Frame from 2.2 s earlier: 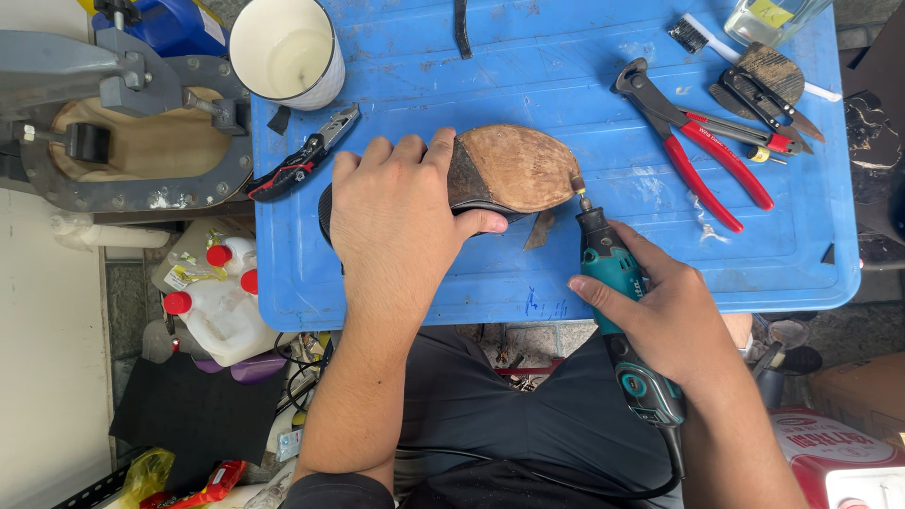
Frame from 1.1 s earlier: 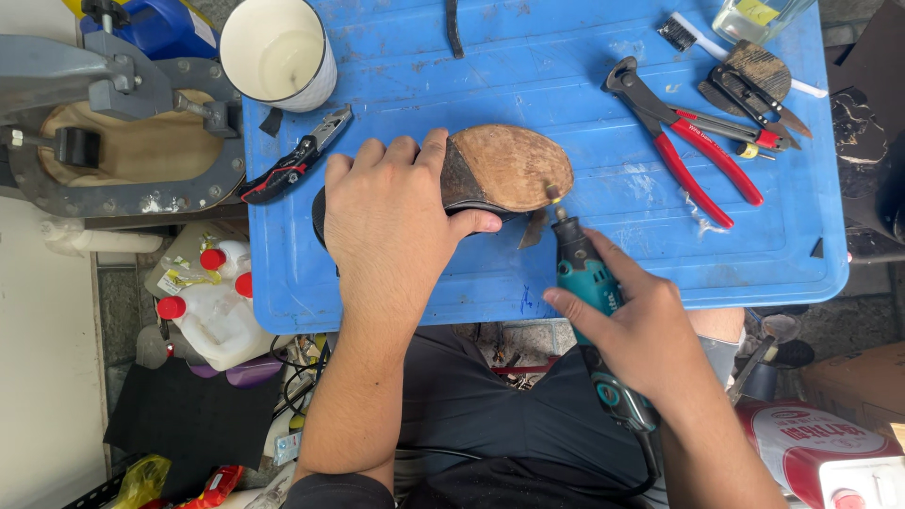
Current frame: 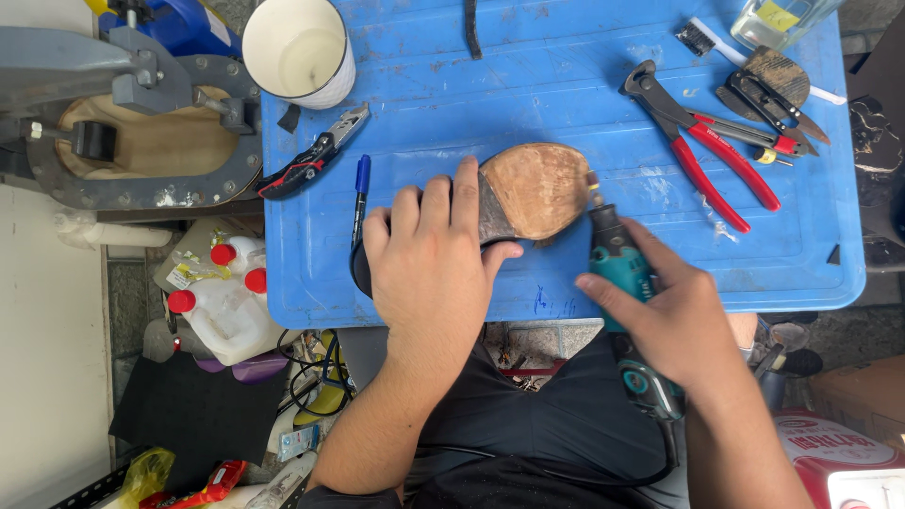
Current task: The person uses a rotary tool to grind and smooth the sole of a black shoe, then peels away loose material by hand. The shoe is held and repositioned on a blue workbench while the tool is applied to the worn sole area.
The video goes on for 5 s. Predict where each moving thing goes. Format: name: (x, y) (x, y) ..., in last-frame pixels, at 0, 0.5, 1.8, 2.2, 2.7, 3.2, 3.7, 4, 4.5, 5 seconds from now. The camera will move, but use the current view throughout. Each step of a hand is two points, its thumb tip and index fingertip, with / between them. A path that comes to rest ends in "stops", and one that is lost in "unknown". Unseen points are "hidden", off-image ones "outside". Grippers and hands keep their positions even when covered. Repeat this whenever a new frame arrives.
black leather shoe with tan sole: (478, 212) (469, 221) (550, 134) (552, 135) (548, 139) (546, 141) (542, 145) (548, 143) (535, 143) (492, 165)
teal corded rotary tool: (628, 304) (702, 280) (703, 257) (696, 275) (695, 263) (694, 265) (685, 284) (681, 288) (707, 299) (734, 312)
left hand: (516, 253)/(461, 160) (475, 259)/(485, 176) (635, 152)/(596, 147) (631, 150)/(598, 148) (623, 154)/(598, 150) (626, 156)/(598, 153) (618, 160)/(595, 153) (630, 158)/(599, 149) (611, 138)/(581, 144) (548, 160)/(533, 158)
right hand: (583, 284)/(624, 223) (669, 290)/(697, 209) (685, 285)/(654, 213) (677, 301)/(640, 237) (685, 279)/(643, 223) (681, 287)/(642, 223) (664, 311)/(627, 244) (667, 317)/(623, 253) (689, 321)/(664, 255) (709, 326)/(705, 259)

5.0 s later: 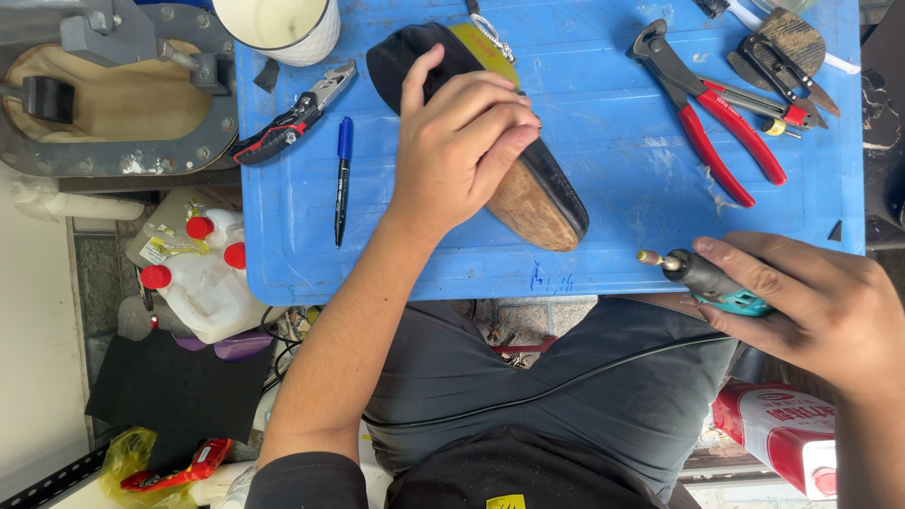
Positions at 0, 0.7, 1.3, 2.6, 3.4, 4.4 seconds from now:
black leather shoe with tan sole: (484, 134) (503, 119) (550, 87) (535, 84) (527, 84) (528, 89)
teal corded rotary tool: (733, 290) (758, 263) (738, 273) (728, 259) (727, 264) (715, 270)
left hand: (544, 129)/(528, 127) (511, 214)/(608, 123) (569, 187)/(645, 34) (584, 207)/outside (578, 211)/(609, 5) (579, 210)/(609, 3)
right hand: (706, 304)/(706, 235) (708, 280)/(764, 201) (690, 291)/(743, 212) (674, 279)/(742, 192) (667, 284)/(726, 190) (663, 288)/(717, 199)

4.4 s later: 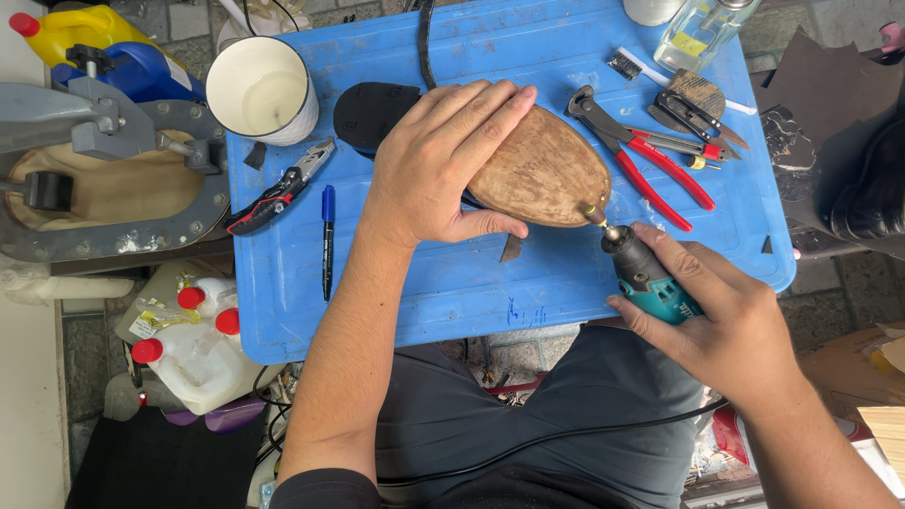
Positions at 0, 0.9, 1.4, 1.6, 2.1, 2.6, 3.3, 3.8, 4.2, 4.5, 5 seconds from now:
black leather shoe with tan sole: (475, 154) (498, 192) (493, 198) (489, 208) (459, 218) (459, 218) (459, 218) (459, 218) (459, 218) (448, 213) (447, 200)
teal corded rotary tool: (655, 287) (677, 265) (674, 262) (668, 265) (592, 295) (305, 333) (247, 252) (320, 168) (306, 179) (294, 125) (294, 125)
left hand: (532, 248)/(527, 88) (519, 228)/(521, 134) (517, 232)/(506, 179) (512, 232)/(508, 199) (550, 366)/(528, 304) (361, 402)/(327, 343) (296, 298)/(234, 259) (337, 217)/(281, 163) (331, 212)/(295, 167) (426, 291)/(389, 198) (410, 254)/(398, 163)
right hand: (617, 309)/(643, 227) (703, 259)/(680, 191) (700, 258)/(676, 205) (699, 258)/(675, 208) (664, 284)/(654, 222) (361, 327)/(360, 245) (467, 301)/(457, 278) (698, 235)/(707, 227) (653, 246)/(675, 224) (534, 255)/(541, 235) (514, 345)/(500, 276)

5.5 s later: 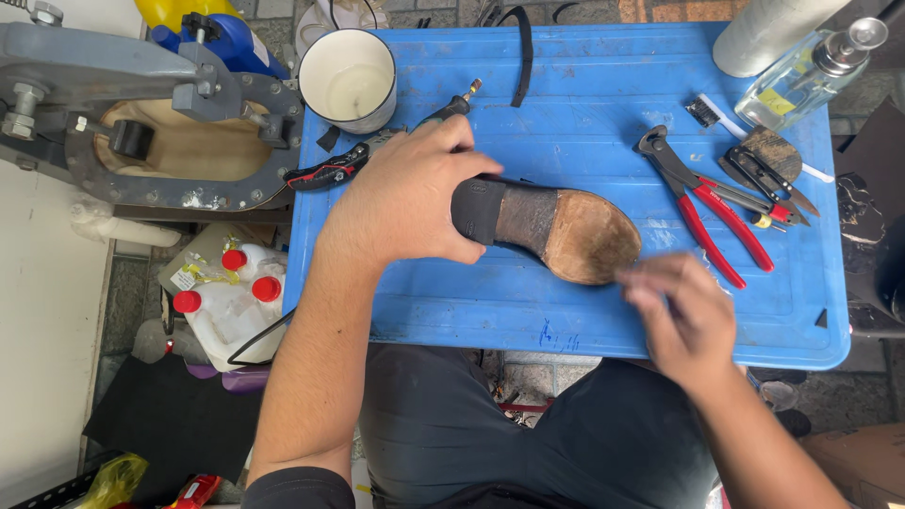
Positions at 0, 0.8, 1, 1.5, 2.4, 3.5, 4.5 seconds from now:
black leather shoe with tan sole: (530, 223) (525, 192) (525, 191) (527, 195) (530, 196) (529, 198) hidden
small folded sandpaper piece: (625, 277) (585, 185) (574, 191) (578, 192) (578, 193) (576, 208) (585, 202)
left hand: (469, 251)/(491, 172) (515, 228)/(463, 133) (513, 233)/(461, 145) (514, 241)/(460, 153) (516, 204)/(468, 156) (513, 205)/(465, 158) unknown
right hand: (628, 285)/(629, 276) (580, 184)/(589, 174) (573, 197)/(583, 183) (577, 193)/(586, 182) (577, 192)/(588, 182) (574, 204)/(584, 194) (580, 198)/(591, 190)

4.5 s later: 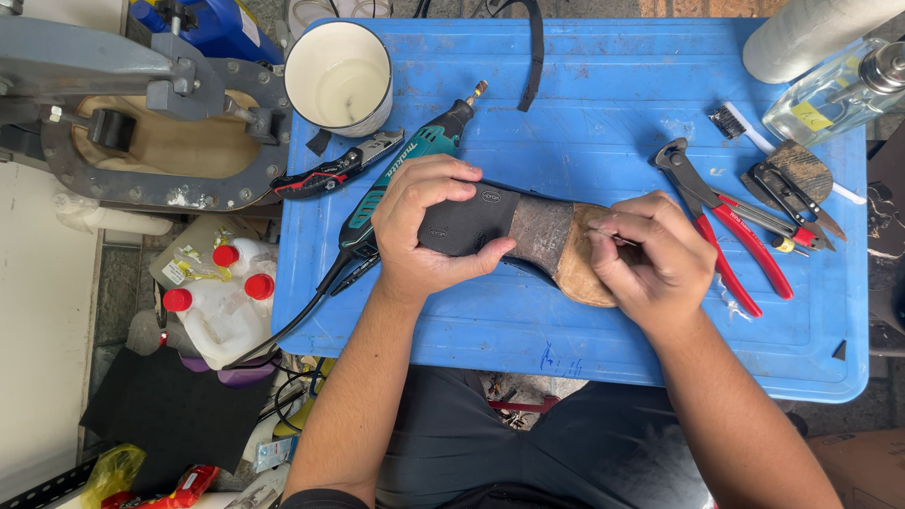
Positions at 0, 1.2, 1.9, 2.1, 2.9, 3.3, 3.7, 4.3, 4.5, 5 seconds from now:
small folded sandpaper piece: (594, 232) (566, 292) (572, 288) (572, 284) (593, 262) (582, 292) stops
right hand: (589, 229)/(601, 223) (568, 290)/(573, 283) (571, 293)/(580, 285) (572, 291)/(580, 284) (598, 271)/(601, 255) (594, 309)/(605, 282) (588, 309)/(597, 285) (583, 300)/(594, 279) stops

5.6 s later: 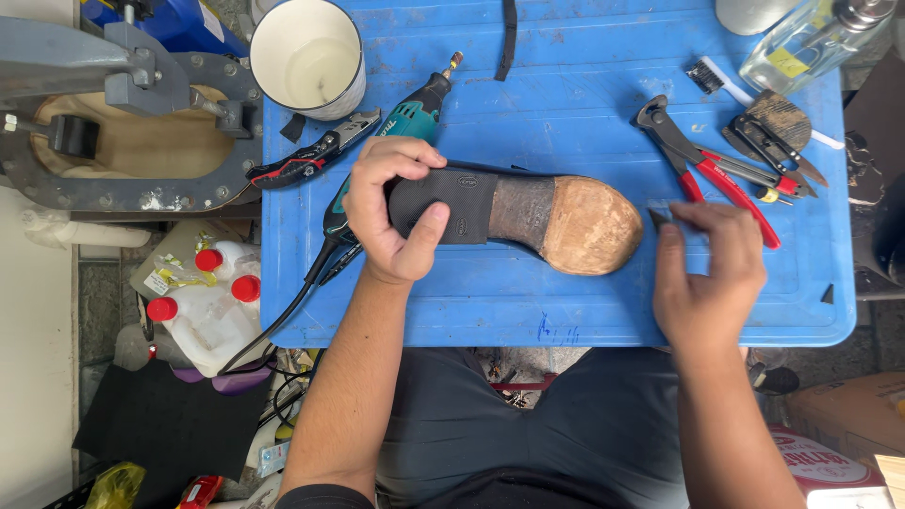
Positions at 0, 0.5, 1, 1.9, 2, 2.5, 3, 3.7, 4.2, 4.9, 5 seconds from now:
black leather shoe with tan sole: (515, 213) (513, 239) (495, 252) (479, 262) (482, 260) (485, 251) (486, 248) (509, 231) (517, 239) (504, 239) (502, 239)
small folded sandpaper piece: (660, 216) (674, 230) hidden hidden hidden hidden hidden (671, 226) (671, 225) (554, 208) (553, 209)
left hand: (445, 199)/(421, 175) (437, 251)/(415, 226) (427, 297)/(410, 288) (425, 309)/(406, 303) (429, 308)/(409, 298) (515, 253)/(501, 226) (509, 256)/(500, 244) (504, 245)/(535, 178) (507, 272)/(539, 189) (503, 259)/(532, 189) (502, 258)/(532, 190)
right hand: (661, 226)/(673, 210) (548, 228)/(555, 206) (526, 247)/(539, 242) (520, 244)/(531, 242) (523, 229)/(533, 232) (537, 225)/(534, 203) (537, 231)/(544, 213) (651, 244)/(666, 212) (666, 224)/(670, 211) (561, 208)/(568, 197) (558, 209)/(566, 197)

